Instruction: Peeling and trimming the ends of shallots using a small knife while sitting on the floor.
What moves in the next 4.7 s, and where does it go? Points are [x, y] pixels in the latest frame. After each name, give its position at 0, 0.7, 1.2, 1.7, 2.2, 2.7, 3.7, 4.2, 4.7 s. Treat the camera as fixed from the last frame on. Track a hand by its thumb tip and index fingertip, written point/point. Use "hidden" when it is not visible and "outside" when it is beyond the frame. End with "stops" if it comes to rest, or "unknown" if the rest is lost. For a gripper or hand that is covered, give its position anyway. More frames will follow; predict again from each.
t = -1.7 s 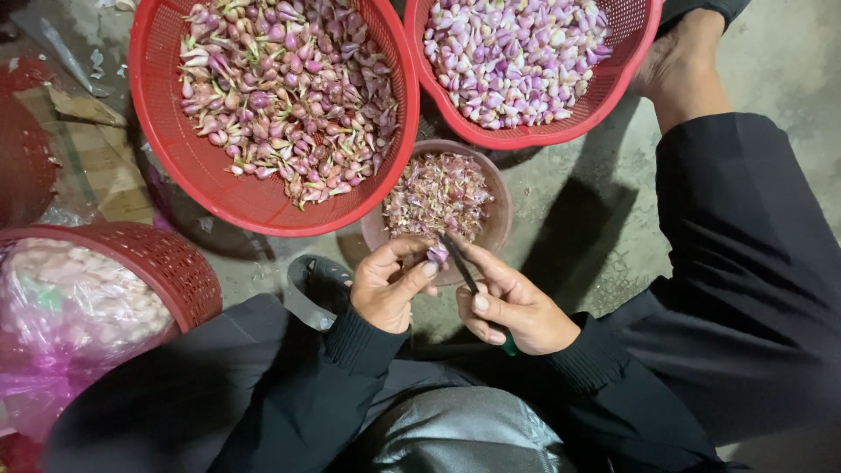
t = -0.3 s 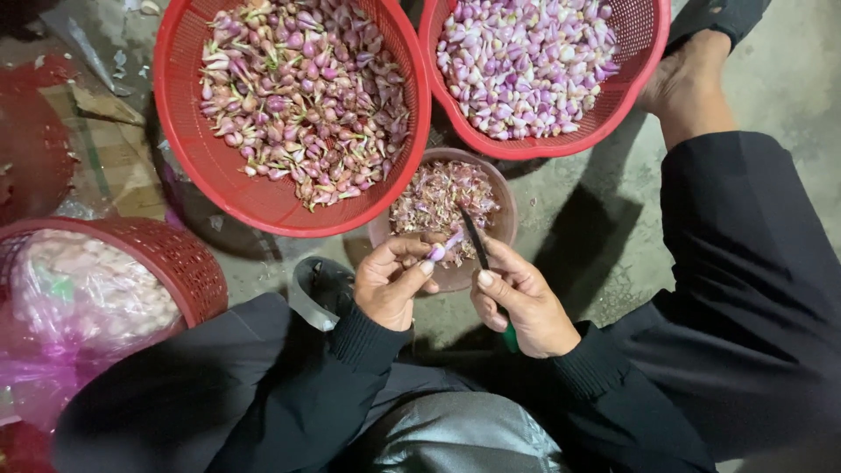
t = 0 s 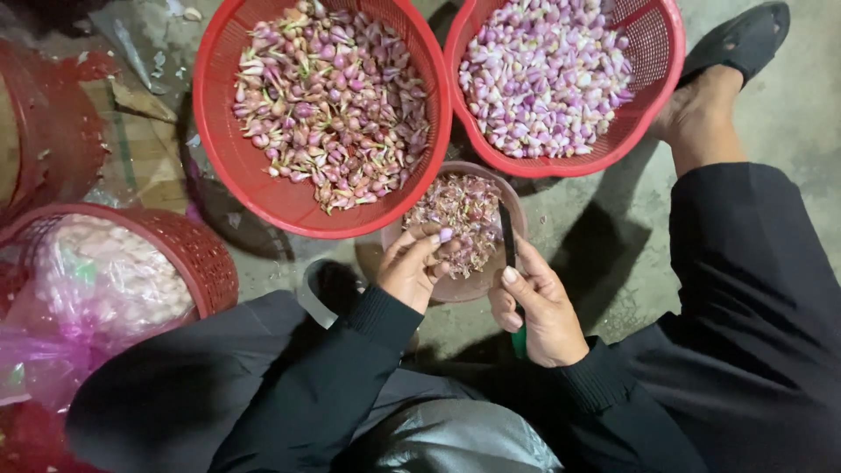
small knife with green handle: [513, 279] [505, 277] [488, 282] [476, 289] [475, 302] [471, 302] [485, 295] [497, 287] [477, 298]
small purple shallot: [445, 235] [456, 222] hidden hidden hidden hidden hidden hidden hidden
small purple shallot: hidden hidden hidden [338, 130] [437, 262] [434, 274] [456, 269] [448, 258] [449, 272]
left hand: [438, 241]/[439, 230] [448, 218]/[450, 215] [302, 138]/[290, 132] [339, 140]/[334, 122] [443, 273]/[437, 249] [443, 282]/[434, 258] [456, 272]/[443, 260] [447, 266]/[442, 250] [454, 277]/[438, 262]
right hand: [506, 270]/[503, 226] [499, 268]/[502, 216] [483, 279]/[481, 246] [464, 287]/[455, 237] [477, 300]/[457, 253] [473, 321]/[453, 273] [482, 296]/[468, 269] [491, 287]/[477, 249] [474, 313]/[459, 264]

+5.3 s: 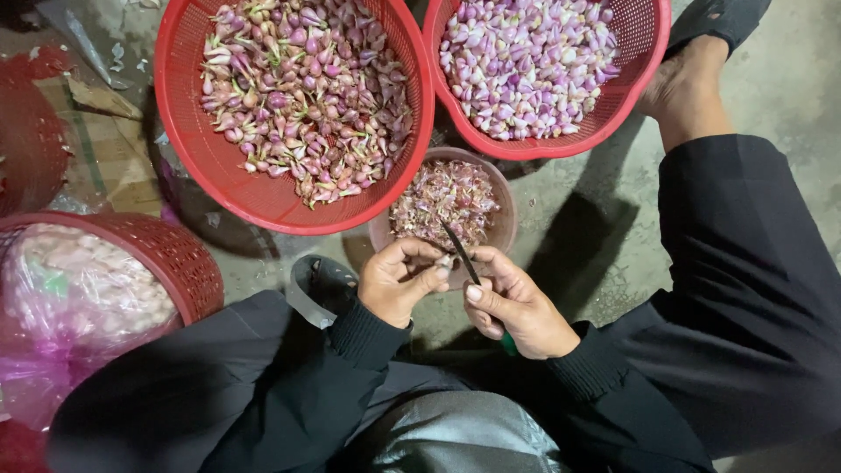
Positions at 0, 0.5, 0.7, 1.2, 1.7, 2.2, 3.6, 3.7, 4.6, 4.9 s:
small purple shallot: [445, 263] [433, 256] [423, 248] [440, 254] [445, 264] [438, 257] [435, 253] [432, 254] [444, 255] [439, 257]
left hand: [446, 270]/[437, 255] [427, 253]/[431, 232] [420, 249]/[426, 227] [436, 257]/[433, 242] [445, 265]/[436, 254] [434, 260]/[434, 245] [430, 262]/[432, 236] [434, 268]/[430, 238] stops
right hand: [471, 290]/[460, 254] [467, 289]/[455, 255] [472, 280]/[460, 244] [468, 294]/[450, 249] [467, 299]/[448, 257] [473, 292]/[456, 239] [477, 284]/[462, 236] stops

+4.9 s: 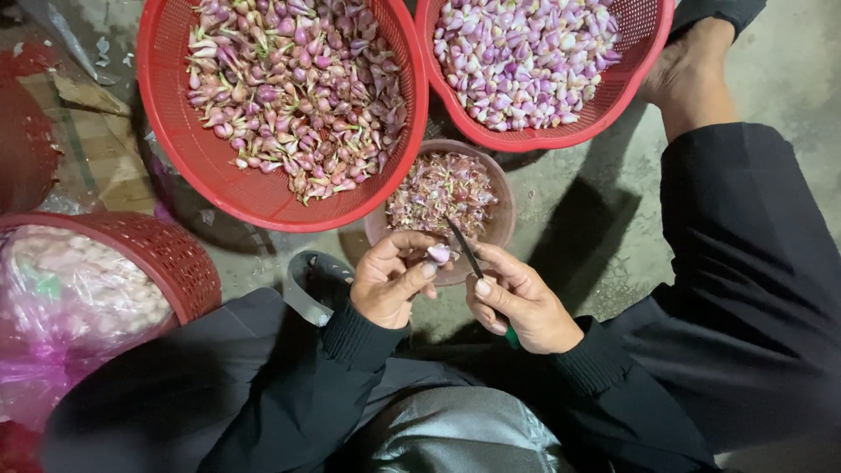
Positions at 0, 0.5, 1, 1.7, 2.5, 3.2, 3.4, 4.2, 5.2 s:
small knife with green handle: [481, 279] [471, 291] [469, 286] [482, 275] [474, 282] [491, 265] [493, 269] [492, 273] [504, 261]
small purple shallot: [439, 254] [438, 256] [437, 258] [437, 253] [439, 255] [433, 243] [436, 172] hidden hidden
left hand: [435, 265]/[432, 238] [439, 266]/[430, 239] [439, 267]/[428, 244] [429, 261]/[427, 240] [434, 259]/[430, 244] [428, 244]/[423, 229] [430, 175]/[429, 161] [215, 120]/[217, 115] [465, 284]/[461, 251]
right hand: [481, 281]/[464, 238] [470, 300]/[448, 248] [470, 302]/[451, 249] [479, 280]/[462, 235] [472, 289]/[454, 247] [488, 258]/[479, 212] [490, 254]/[473, 219] [461, 279]/[460, 275] [472, 283]/[498, 214]

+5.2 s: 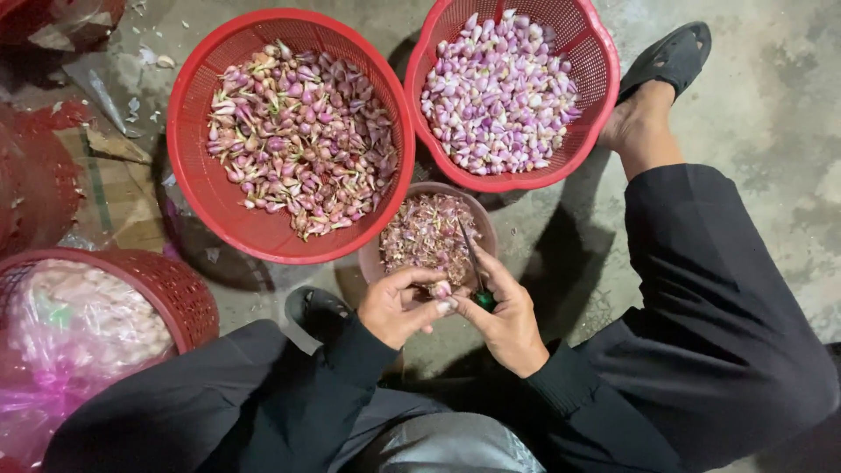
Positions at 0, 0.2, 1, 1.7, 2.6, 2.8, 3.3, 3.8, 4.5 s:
small knife with green handle: [480, 281] [482, 297] [458, 300] [450, 320] [462, 306] [465, 301] [453, 310] stops
small pale purple shallot: [442, 289] [439, 300] [425, 284] [422, 287] [431, 290] [416, 279] [423, 292] [424, 295] [420, 281]
left hand: [446, 306]/[443, 276] [445, 309]/[443, 286] [425, 290]/[431, 271] [432, 304]/[418, 285] [429, 296]/[427, 277] [409, 280]/[411, 265] [431, 295]/[417, 280] [430, 296]/[421, 292] [425, 294]/[415, 276]
right hand: [451, 302]/[473, 239] [448, 307]/[465, 248] [462, 297]/[444, 264] [451, 334]/[431, 287] [461, 304]/[443, 275] [464, 302]/[447, 265] [452, 326]/[433, 282] [451, 317]/[434, 291] [452, 325]/[434, 281]

